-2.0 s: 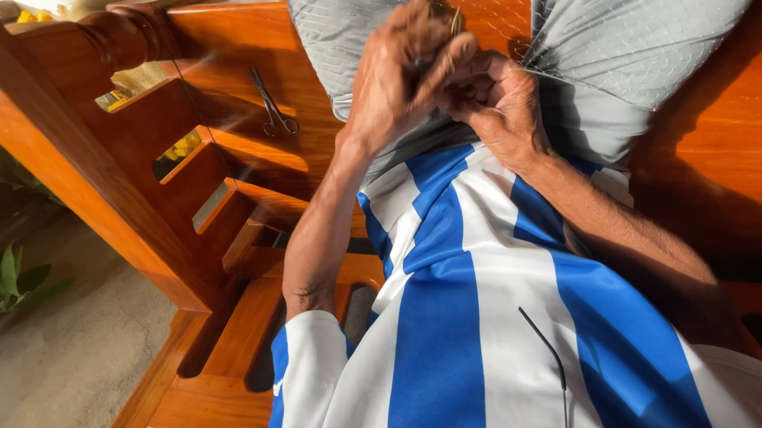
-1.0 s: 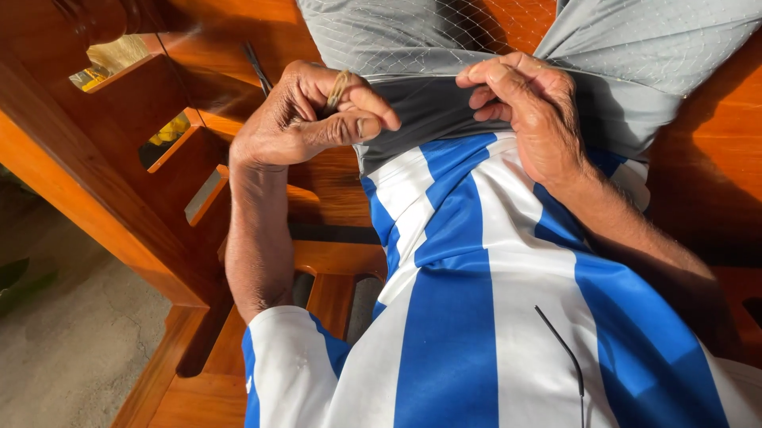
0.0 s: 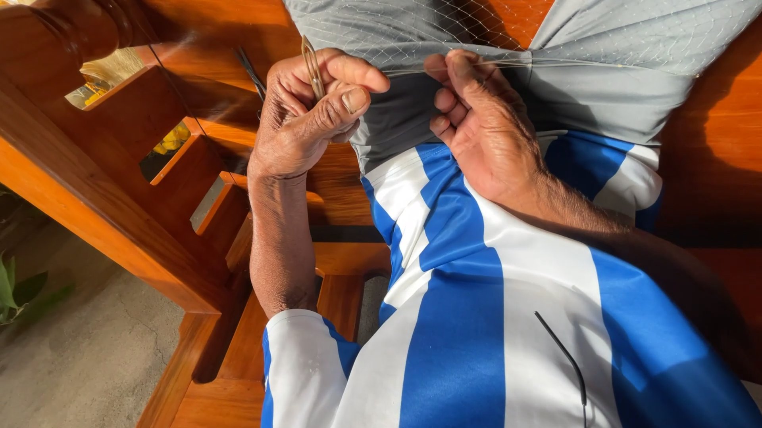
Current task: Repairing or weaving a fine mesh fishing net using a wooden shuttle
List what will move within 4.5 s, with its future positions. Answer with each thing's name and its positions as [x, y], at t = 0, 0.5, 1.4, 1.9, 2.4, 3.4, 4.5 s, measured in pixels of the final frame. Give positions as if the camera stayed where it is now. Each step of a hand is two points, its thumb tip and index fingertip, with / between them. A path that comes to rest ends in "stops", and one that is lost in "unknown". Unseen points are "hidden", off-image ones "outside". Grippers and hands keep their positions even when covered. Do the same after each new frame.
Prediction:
wooden netting shuttle: [313, 71] [350, 81] [496, 169] [538, 203] [545, 200] [348, 120] [443, 123]
fine mesh fishing net: [500, 29] [498, 37] [500, 38] [487, 47] [485, 45] [499, 45] [498, 34]
left hand: [362, 95]/[384, 84] [399, 100]/[416, 101] [522, 185]/[535, 158] [548, 212]/[555, 171] [548, 214]/[552, 168] [403, 123]/[413, 102] [476, 132]/[465, 141]
right hand: [456, 63]/[454, 60] [444, 101]/[445, 102] [451, 120]/[451, 121] [443, 115]/[443, 123] [446, 126]/[440, 137] [446, 120]/[457, 128] [456, 93]/[455, 94]

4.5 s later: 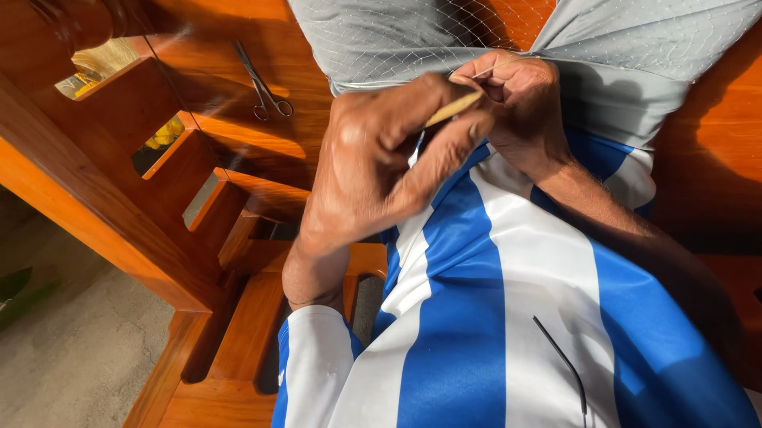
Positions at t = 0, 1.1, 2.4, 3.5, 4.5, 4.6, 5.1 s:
wooden netting shuttle: [448, 112] [394, 32] [416, 199] [539, 255] [624, 219] [635, 221] [508, 119]
fine mesh fishing net: [500, 29] [521, 37] [491, 37] [495, 39] [482, 42] [481, 44] [491, 31]
left hand: [482, 120]/[470, 131] [460, 42]/[450, 68] [430, 207]/[457, 197] [498, 222]/[523, 203] [587, 173]/[563, 224] [596, 165]/[569, 228] [475, 160]/[488, 82]
right hand: [457, 88]/[456, 89] [447, 103]/[448, 101] [464, 112]/[458, 113] [456, 122]/[453, 127] [489, 117]/[453, 116] [480, 122]/[449, 119] [473, 134]/[500, 135]

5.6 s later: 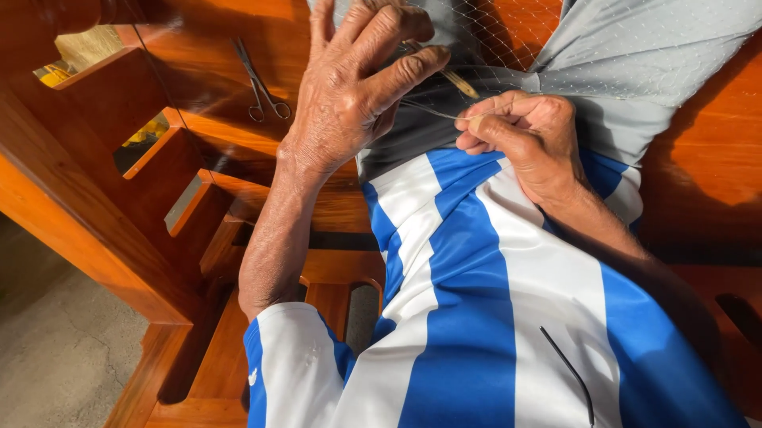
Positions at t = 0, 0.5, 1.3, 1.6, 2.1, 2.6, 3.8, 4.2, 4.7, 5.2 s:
wooden netting shuttle: [450, 76] [464, 193] [522, 168] [491, 139] [432, 107] [444, 116] [453, 175] [405, 128] [505, 214] [574, 230]
fine mesh fishing net: [518, 48] [509, 41] [519, 42] [535, 25] [512, 37] [508, 52] [511, 50] [496, 60] [499, 61] [509, 57]
left hand: [413, 44]/[442, 49] [443, 171]/[462, 174] [505, 180]/[520, 181] [479, 156]/[489, 157] [471, 108]/[472, 117] [472, 129]/[474, 137] [454, 174]/[455, 158] [440, 138]/[444, 141] [483, 208]/[501, 178] [536, 193]/[537, 187]
right hand: [470, 117]/[465, 117] [481, 114]/[468, 98] [530, 97]/[515, 106] [537, 66]/[515, 72] [527, 110]/[520, 82] [523, 103]/[519, 79] [499, 93]/[520, 74] [487, 112]/[509, 68] [487, 114]/[507, 80] [492, 127]/[512, 95]

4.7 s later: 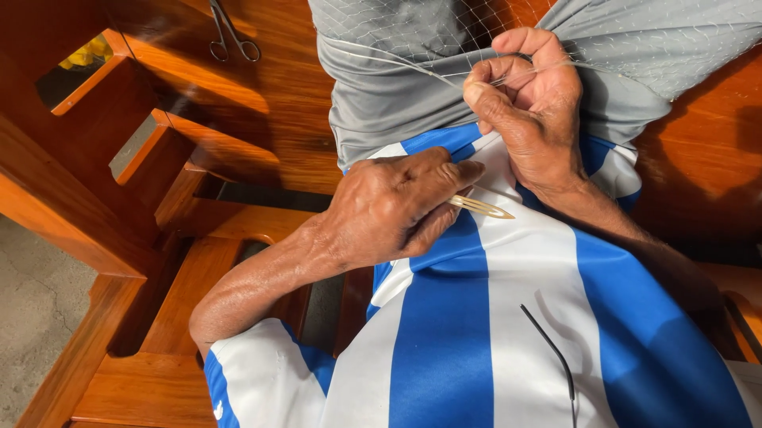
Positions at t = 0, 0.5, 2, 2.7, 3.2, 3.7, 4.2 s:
wooden netting shuttle: [474, 206] [541, 233] [466, 34] [472, 41] [472, 48] [485, 116] [531, 286]
fine mesh fishing net: [494, 26] [506, 23] [518, 13] [514, 9] [516, 12] [530, 10] [519, 7]
left hand: [452, 196]/[476, 166] [509, 188]/[511, 181] [426, 7]/outside [415, 5]/outside [416, 11]/[464, 5] [460, 104]/[528, 72] [547, 256]/[564, 235]
right hand: [473, 89]/[500, 51] [475, 104]/[503, 70] [493, 83]/[507, 61] [494, 83]/[509, 63] [492, 86]/[512, 70] [492, 91]/[504, 61] [494, 87]/[501, 90]

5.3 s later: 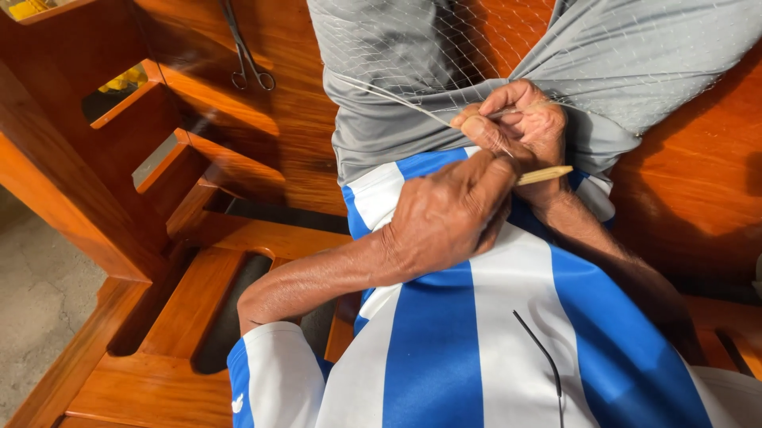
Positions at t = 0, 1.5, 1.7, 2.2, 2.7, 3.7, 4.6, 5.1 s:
wooden netting shuttle: [536, 177] [372, 133] [438, 194] [426, 81] [433, 95] [430, 87] [452, 111] [402, 217]
fine mesh fishing net: [502, 48] [489, 40] [490, 38] [493, 38] [492, 39] [495, 39] [495, 42] [488, 51]
left hand: [500, 196]/[503, 176] [391, 132]/[369, 166] [438, 204]/[447, 190] [420, 74]/[392, 80] [433, 70]/[413, 82] [398, 71]/[451, 44] [416, 102]/[462, 103] [389, 197]/[405, 191]
right hand: [481, 118]/[490, 112] [474, 95]/[491, 89] [459, 105]/[480, 80] [460, 106]/[487, 82] [456, 114]/[485, 84] [463, 123]/[486, 91] [468, 123]/[492, 93] [478, 109]/[486, 96]

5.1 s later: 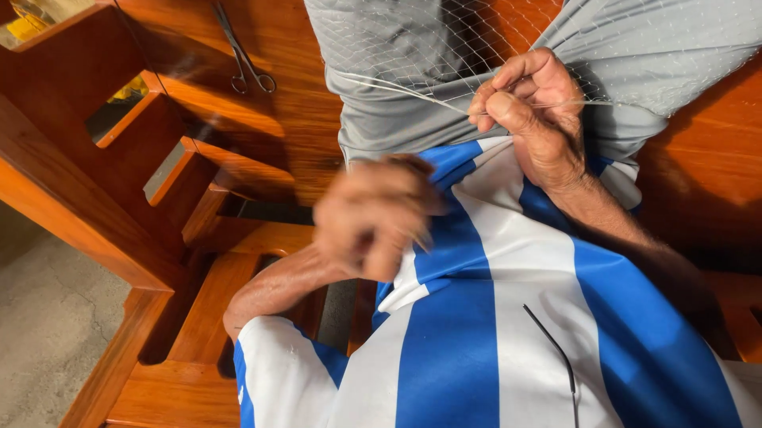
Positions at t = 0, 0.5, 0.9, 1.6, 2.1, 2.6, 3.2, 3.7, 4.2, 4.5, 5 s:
wooden netting shuttle: [417, 238] [448, 175] [379, 164] [399, 185] [413, 200] [370, 139] [369, 123] [362, 109] [355, 71] [355, 75] [391, 133]
left hand: [401, 218]/[418, 209] [463, 182]/[480, 171] [418, 164]/[432, 160] [419, 175]/[437, 174] [425, 174]/[447, 181] [423, 137]/[433, 132] [417, 126]/[427, 123] [410, 116]/[425, 116] [396, 59]/[410, 55] [396, 66]/[410, 66] [425, 136]/[434, 139]
right hand: [492, 100]/[500, 85] [478, 111]/[488, 92] [490, 99]/[487, 93] [491, 84]/[492, 87] [493, 87]/[495, 88] [478, 96]/[479, 98] [477, 96]/[476, 74] [460, 103]/[459, 106] [454, 114]/[455, 121] [457, 109]/[456, 117] [483, 94]/[468, 95]

